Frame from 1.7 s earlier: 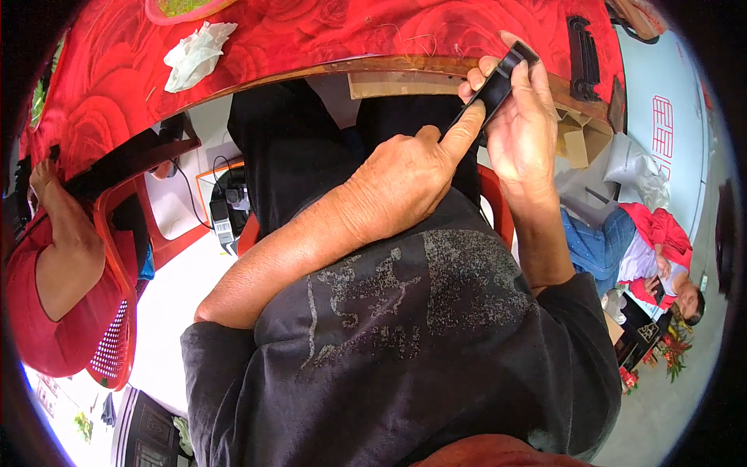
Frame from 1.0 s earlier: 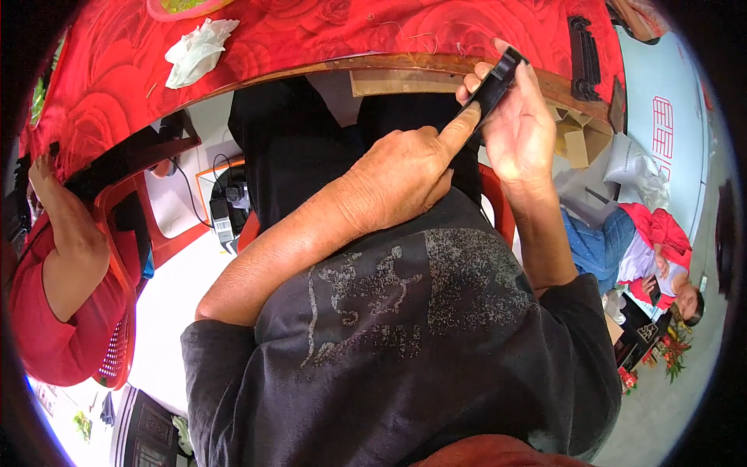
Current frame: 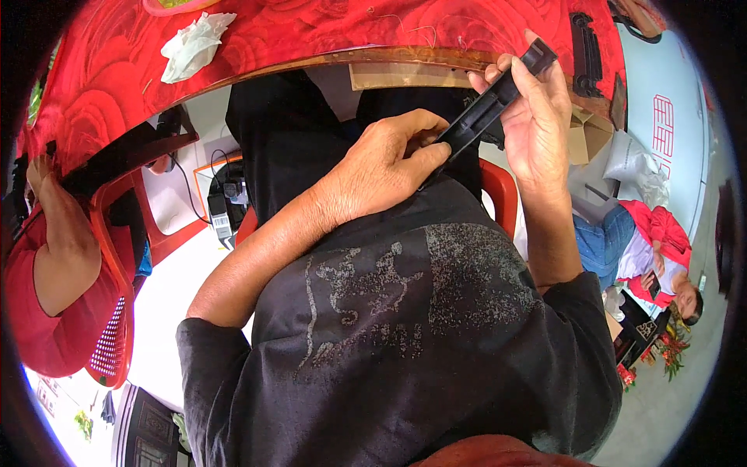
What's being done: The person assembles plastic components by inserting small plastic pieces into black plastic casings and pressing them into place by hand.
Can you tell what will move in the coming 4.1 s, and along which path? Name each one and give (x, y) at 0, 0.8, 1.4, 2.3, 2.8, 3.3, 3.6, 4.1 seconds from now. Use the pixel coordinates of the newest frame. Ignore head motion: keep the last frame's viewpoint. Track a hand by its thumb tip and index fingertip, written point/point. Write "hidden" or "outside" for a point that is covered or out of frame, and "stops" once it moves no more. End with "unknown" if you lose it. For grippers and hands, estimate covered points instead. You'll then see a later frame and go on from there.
long black plastic casing: (481, 113) (488, 109) (486, 108) (455, 68) (454, 64) (450, 62) (454, 61) (443, 55)
left hand: (443, 151)/(447, 137) (461, 134)/(459, 153) (459, 130)/(452, 149) (433, 106)/(424, 101) (435, 103)/(419, 101) (430, 98)/(417, 95) (433, 92)/(418, 92) (422, 85)/(419, 79)
right hand: (520, 66)/(519, 36) (522, 69)/(535, 30) (517, 69)/(525, 36) (461, 61)/(454, 53) (457, 54)/(455, 46) (454, 49)/(453, 40) (465, 49)/(460, 38) (436, 66)/(435, 46)

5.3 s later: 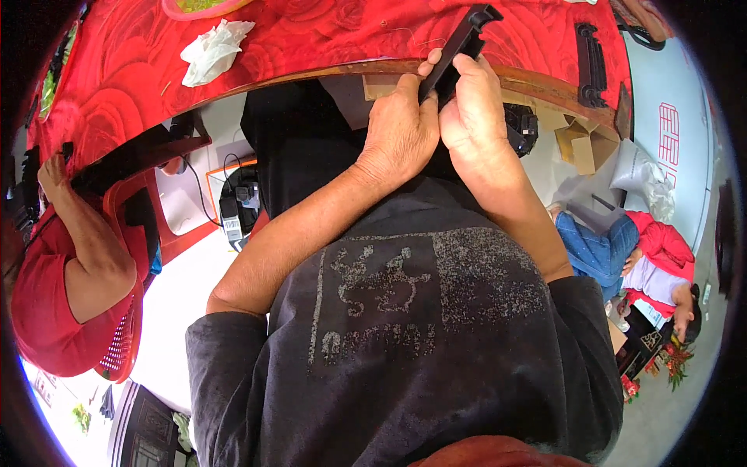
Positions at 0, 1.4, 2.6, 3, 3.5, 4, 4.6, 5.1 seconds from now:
long black plastic casing: (447, 67) (452, 68) (457, 67) (456, 70) (457, 70) (463, 79) (491, 90) (492, 87)
left hand: (431, 98)/(419, 98) (432, 98)/(417, 92) (438, 85)/(430, 106) (446, 82)/(437, 122) (449, 79)/(443, 117) (460, 84)/(446, 87) (467, 132)/(471, 80) (470, 135)/(488, 85)
right hand: (453, 57)/(447, 50) (456, 58)/(447, 49) (490, 64)/(451, 61) (488, 69)/(450, 70) (473, 79)/(444, 84) (488, 69)/(457, 69) (519, 81)/(485, 61) (515, 84)/(489, 79)

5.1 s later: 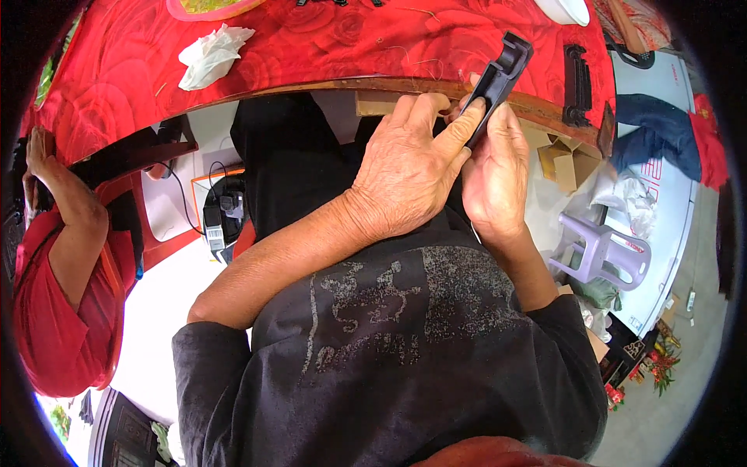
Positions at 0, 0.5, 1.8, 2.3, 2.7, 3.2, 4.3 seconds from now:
long black plastic casing: (482, 107) (487, 108) (479, 120) (486, 120) (489, 118) (486, 120) (481, 125)
left hand: (458, 154)/(478, 106) (460, 162)/(478, 113) (459, 148)/(480, 99) (465, 154)/(482, 115) (453, 170)/(481, 125) (449, 180)/(477, 122) (449, 165)/(472, 117)
right hand: (505, 105)/(480, 99) (512, 108)/(479, 83) (503, 105)/(478, 95) (514, 104)/(485, 85) (516, 105)/(484, 85) (510, 112)/(475, 92) (505, 114)/(478, 92)

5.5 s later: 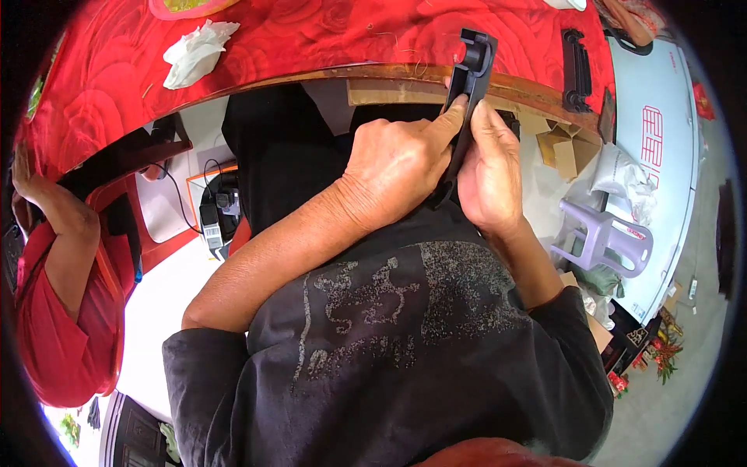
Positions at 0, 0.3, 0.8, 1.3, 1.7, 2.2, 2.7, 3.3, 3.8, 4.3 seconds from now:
long black plastic casing: (466, 114) (464, 116) (467, 122) (475, 115) (478, 111) (480, 111) (483, 109) (480, 117) (564, 83) (558, 67)
left hand: (442, 150)/(461, 106) (444, 153)/(459, 107) (447, 157)/(463, 109) (456, 156)/(465, 89) (461, 136)/(450, 116) (467, 130)/(449, 128) (454, 134)/(478, 89) (455, 140)/(478, 102) (449, 148)/(455, 131) (438, 160)/(442, 145)
right hand: (487, 101)/(456, 102) (481, 109)/(450, 88) (484, 113)/(454, 91) (503, 99)/(467, 82) (510, 99)/(475, 75) (510, 102)/(479, 79) (513, 96)/(481, 81) (507, 95)/(478, 81) (575, 63)/(565, 63) (560, 51)/(566, 49)

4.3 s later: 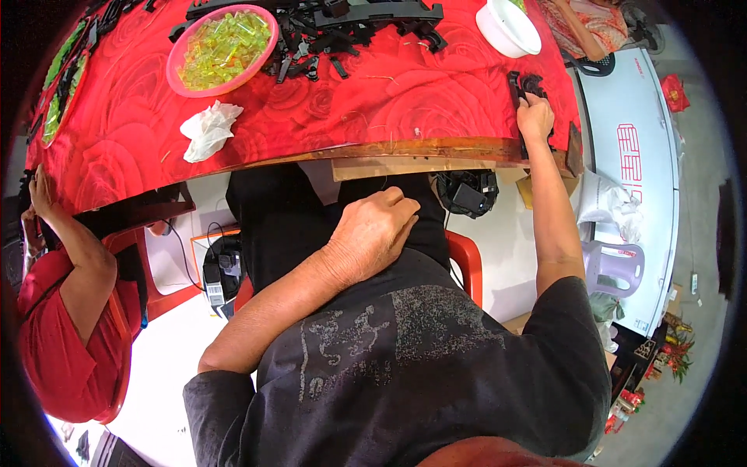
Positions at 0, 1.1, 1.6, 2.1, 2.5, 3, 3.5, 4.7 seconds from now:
long black plastic casing: (391, 12) (362, 37) (450, 84) (432, 130) (424, 120) (424, 120) (411, 132) (413, 165)
small translucent yellow plastic vial: hidden hidden hidden hidden hidden (361, 101) (394, 126) hidden
left hand: (410, 223)/(412, 209) (407, 226)/(404, 216) (258, 57)/(258, 55) (236, 54)/(225, 52) (240, 46)/(232, 46) (352, 111)/(349, 104) (390, 138)/(384, 132) (403, 157)/(437, 111)
right hand: (521, 98)/(526, 94) (402, 38)/(403, 23) (446, 87)/(455, 90) (426, 122)/(422, 120) (443, 107)/(420, 116) (428, 121)/(423, 102) (412, 136)/(415, 103) (427, 139)/(412, 128)

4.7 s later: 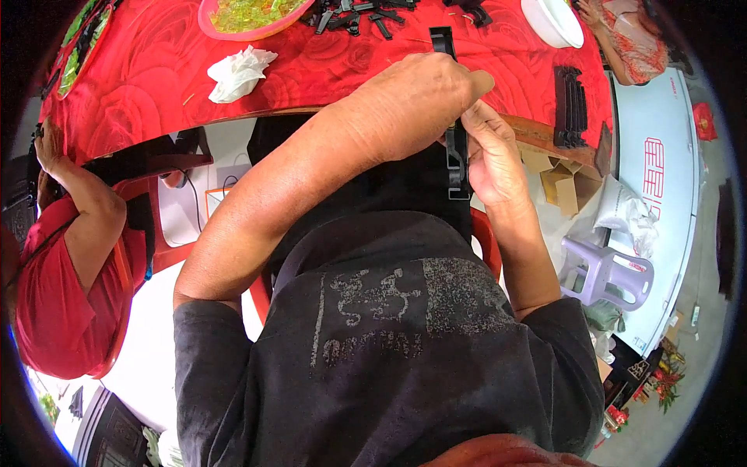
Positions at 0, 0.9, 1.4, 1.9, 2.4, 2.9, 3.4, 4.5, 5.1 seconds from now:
long black plastic casing: (455, 126) (466, 109) (466, 106) (467, 104) (463, 106) (470, 102) stops
left hand: (441, 121)/(480, 80) (460, 139)/(466, 98) (456, 162)/(458, 118) (451, 160)/(457, 102) (449, 168)/(450, 111) (454, 162)/(454, 105) (457, 175)/(457, 121) (457, 175)/(458, 105) (454, 186)/(456, 122)
right hand: (468, 106)/(453, 94) (477, 102)/(464, 93) (479, 102)/(459, 103) (480, 105)/(459, 103) (477, 106)/(458, 102) (484, 103)/(463, 99) (480, 103)/(463, 100) (484, 108)/(464, 104) (486, 104)/(469, 103)

